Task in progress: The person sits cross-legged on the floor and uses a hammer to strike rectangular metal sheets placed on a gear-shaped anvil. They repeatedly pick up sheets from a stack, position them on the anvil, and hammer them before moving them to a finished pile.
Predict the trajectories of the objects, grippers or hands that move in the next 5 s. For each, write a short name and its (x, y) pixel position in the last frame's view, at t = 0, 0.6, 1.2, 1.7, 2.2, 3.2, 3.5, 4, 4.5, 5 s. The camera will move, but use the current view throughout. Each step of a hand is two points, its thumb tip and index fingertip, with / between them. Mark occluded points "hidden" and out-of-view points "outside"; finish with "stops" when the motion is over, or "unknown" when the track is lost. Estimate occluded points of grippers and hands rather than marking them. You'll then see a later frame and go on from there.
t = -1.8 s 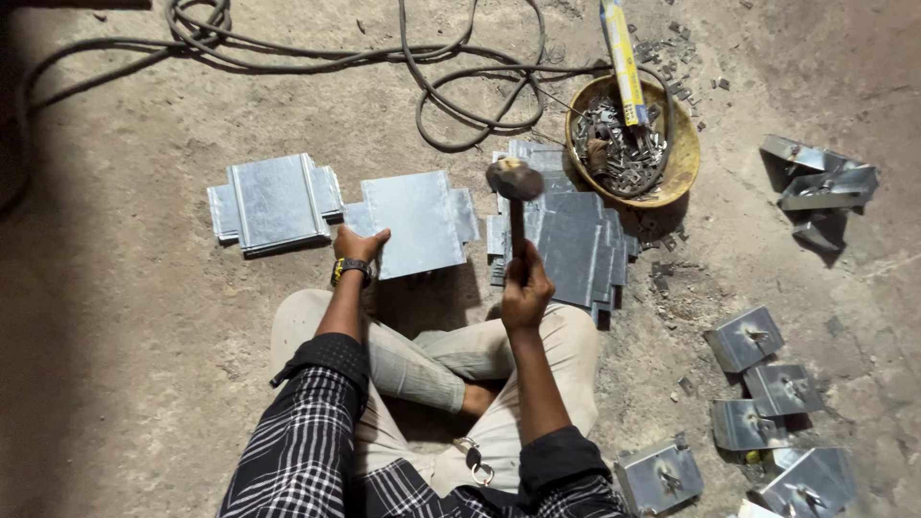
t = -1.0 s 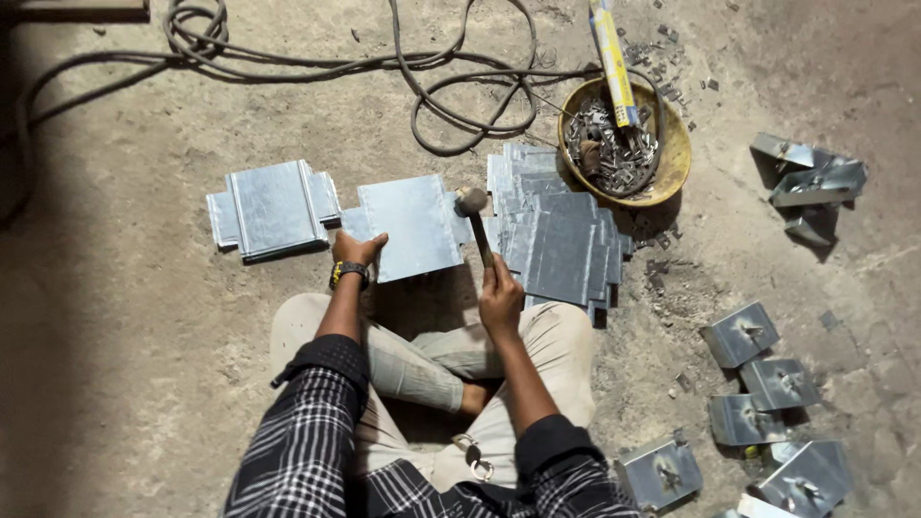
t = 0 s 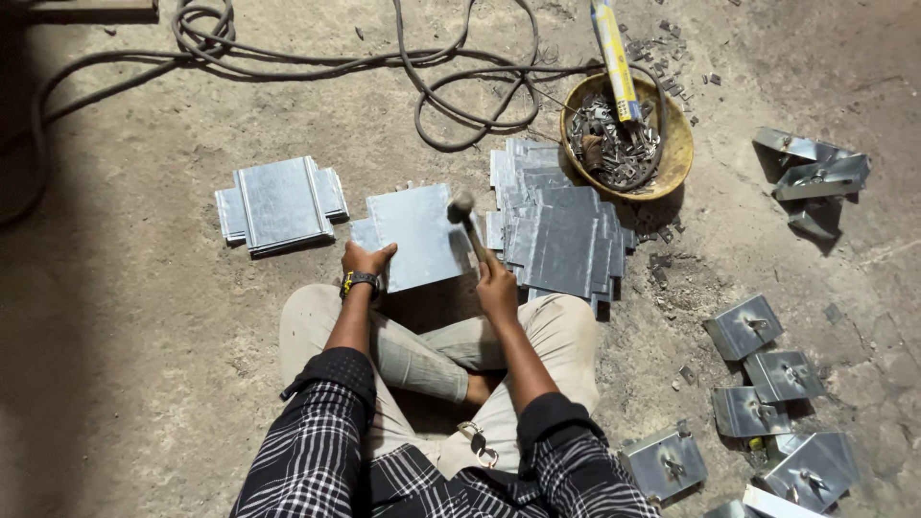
hammer with wooden handle: (472, 236) (498, 299) (490, 329) (479, 325) (477, 327) (469, 331) (479, 336) (485, 326) stops
notched galvanized metal sheet: (417, 237) (446, 226) (581, 242) stops
notched galvanized metal sheet: (279, 203) (279, 203) (279, 203) (288, 195) (292, 199) (484, 178) (508, 184) (489, 170) (464, 209) (430, 261)
left hand: (396, 246)/(355, 245) (405, 231)/(405, 225) (419, 215)/(420, 220) (326, 224)/(289, 221) (349, 229)/(340, 181) (509, 279)/(527, 245) (482, 217)/(467, 187) (481, 200)/(483, 180) (490, 182)/(489, 181) (425, 287)/(434, 266)
right hand: (485, 263)/(486, 248) (511, 325)/(512, 323) (513, 347)/(510, 341) (496, 339)/(498, 337) (496, 342)/(497, 339) (490, 343)/(490, 336) (493, 347)/(496, 343) (501, 345)/(498, 338) (502, 347)/(499, 341) (495, 333)/(494, 329)

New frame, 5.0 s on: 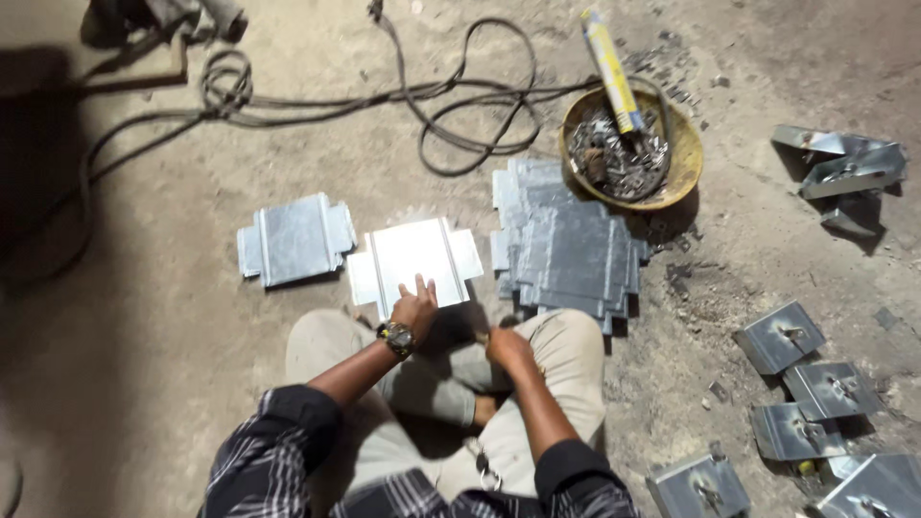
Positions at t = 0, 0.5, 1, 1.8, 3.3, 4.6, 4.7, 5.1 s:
hammer with wooden handle: (482, 337) (494, 306) (497, 252) (465, 236) (484, 201) (473, 232) (494, 200) (508, 227)
left hand: (420, 294)/(430, 273) (424, 287)/(430, 265) (424, 284)/(431, 260) (425, 285)/(436, 263) (428, 281)/(438, 262) stops
right hand: (492, 341)/(493, 337) (505, 320)/(510, 316) (501, 280)/(509, 265) (472, 253)/(474, 264) (484, 223)/(480, 245) (476, 249)/(480, 266) (493, 242)/(489, 257) (492, 241)/(490, 246)

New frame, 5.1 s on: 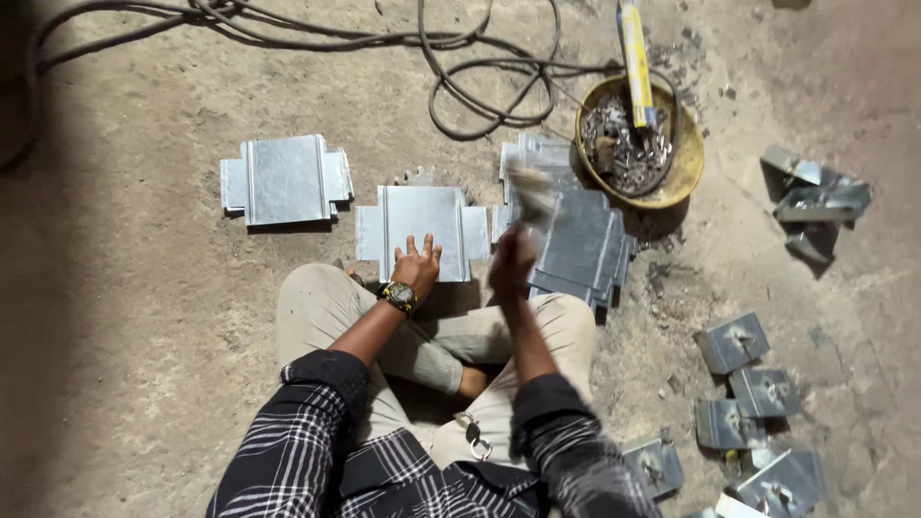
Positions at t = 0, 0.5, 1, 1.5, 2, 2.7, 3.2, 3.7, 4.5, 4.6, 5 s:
hammer with wooden handle: (527, 213) (693, 250) (530, 196) (532, 193) (663, 236) (573, 224) (663, 219) (548, 182) (660, 241) (601, 250) (555, 202)
notched galvanized metal sheet: (422, 233) (418, 224) (422, 218) (419, 211) (414, 213) (420, 201) (422, 199) (419, 198) stops
left hand: (427, 261)/(435, 243) (422, 251)/(433, 233) (410, 233)/(367, 198) (397, 221)/(353, 215) (392, 215)/(351, 213) (397, 207)/(355, 203) (400, 201)/(360, 199) (396, 201)/(356, 199) (395, 194)/(353, 191) stops
right hand: (510, 225)/(507, 230) (595, 237)/(583, 231) (526, 237)/(522, 242) (505, 227)/(503, 225) (586, 237)/(569, 230) (520, 244)/(519, 238) (589, 237)/(572, 233) (544, 241)/(527, 251) (578, 251)/(567, 247) (535, 253)/(529, 246) (534, 253)/(526, 255)

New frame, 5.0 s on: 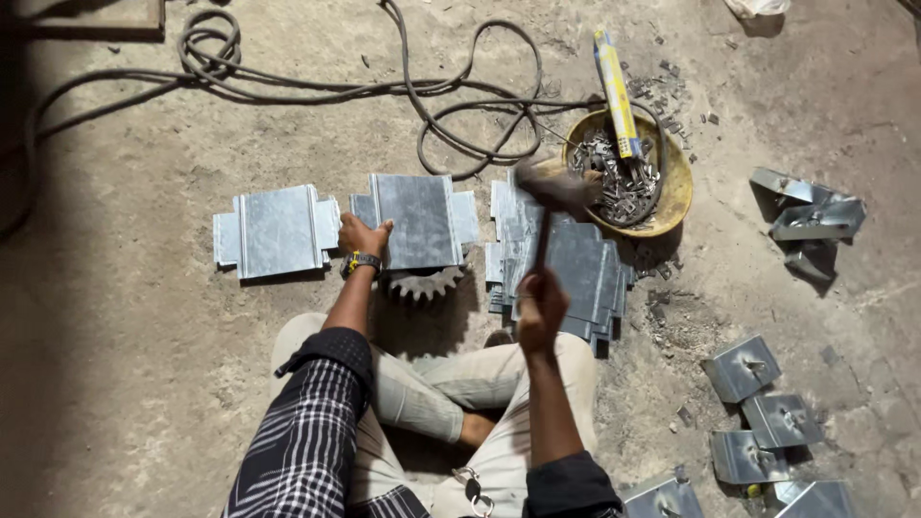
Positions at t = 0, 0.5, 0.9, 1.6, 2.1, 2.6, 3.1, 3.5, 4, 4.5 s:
hammer with wooden handle: (547, 223) (483, 255) (613, 284) (528, 257) (521, 237) (500, 251) (488, 255) (502, 251) (482, 259) (492, 246)
right hand: (531, 275)/(523, 277) (485, 286)/(490, 295) (539, 280)/(535, 273) (500, 280)/(500, 289) (511, 282)/(504, 283) (497, 291)/(493, 291) (496, 300)/(492, 296) (504, 292)/(498, 298) (494, 294)/(490, 301) (500, 286)/(489, 296)

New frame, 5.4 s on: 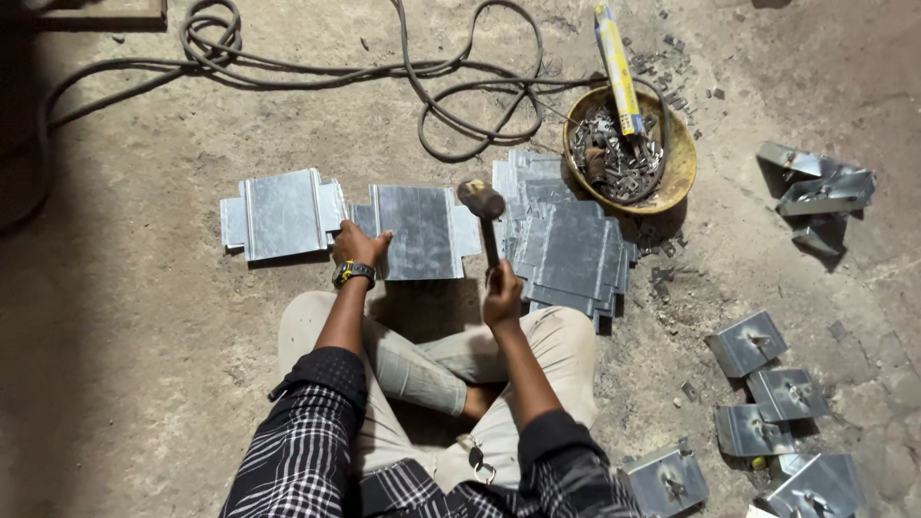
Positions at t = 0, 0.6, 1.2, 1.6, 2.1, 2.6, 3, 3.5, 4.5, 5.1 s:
hammer with wooden handle: (488, 232) (470, 230) (498, 205) (475, 225) (495, 210) (495, 217) (464, 233) (482, 220) (509, 204) (487, 205)
notched galvanized metal sheet: (414, 232) (419, 249) (417, 249) (417, 254) (418, 251) (421, 250) (416, 237) (411, 227) stops
left hand: (390, 236)/(351, 234) (392, 250)/(352, 251) (390, 255)/(351, 254) (390, 255)/(350, 250) (393, 253)/(354, 250) (394, 247)/(356, 246) (390, 237)/(353, 237) (387, 229)/(350, 232) (380, 227)/(340, 223) (379, 227)/(337, 224)
right hand: (495, 268)/(492, 268) (485, 260)/(482, 266) (502, 255)/(498, 264) (490, 260)/(488, 265) (507, 262)/(506, 256) (503, 265)/(502, 257) (489, 278)/(488, 270) (497, 274)/(496, 265) (515, 260)/(513, 251) (497, 251)/(492, 239)

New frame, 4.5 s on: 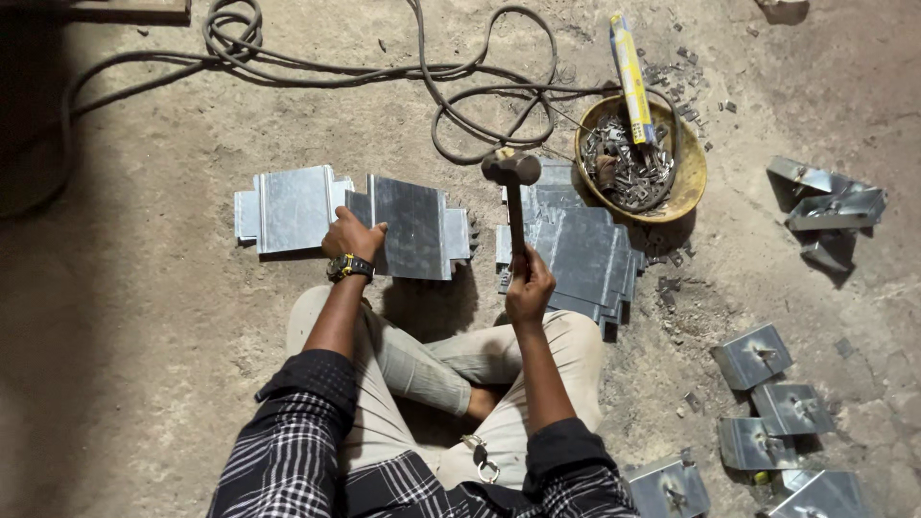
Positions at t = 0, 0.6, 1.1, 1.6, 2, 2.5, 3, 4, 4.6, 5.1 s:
hammer with wooden handle: (514, 206) (492, 206) (485, 235) (483, 251) (534, 244) (548, 240) (523, 237) (508, 199) (488, 214) (740, 117)
notched galvanized metal sheet: (407, 227) (409, 227) (409, 223) (404, 227) (427, 246) (450, 245) (424, 240) (431, 258) stops
left hand: (384, 226)/(345, 221) (383, 226)/(342, 222) (385, 223)/(343, 222) (382, 224)/(342, 223) (436, 293)/(407, 290) (422, 223)/(410, 196) (393, 251)/(359, 237) (392, 265)/(365, 255) stops
right hand: (518, 262)/(517, 252) (500, 253)/(495, 240) (499, 276)/(499, 261) (501, 278)/(499, 266) (540, 279)/(541, 272) (550, 279)/(550, 273) (529, 276)/(531, 270) (517, 247)/(514, 244) (489, 245)/(491, 231) (640, 160)/(616, 145)

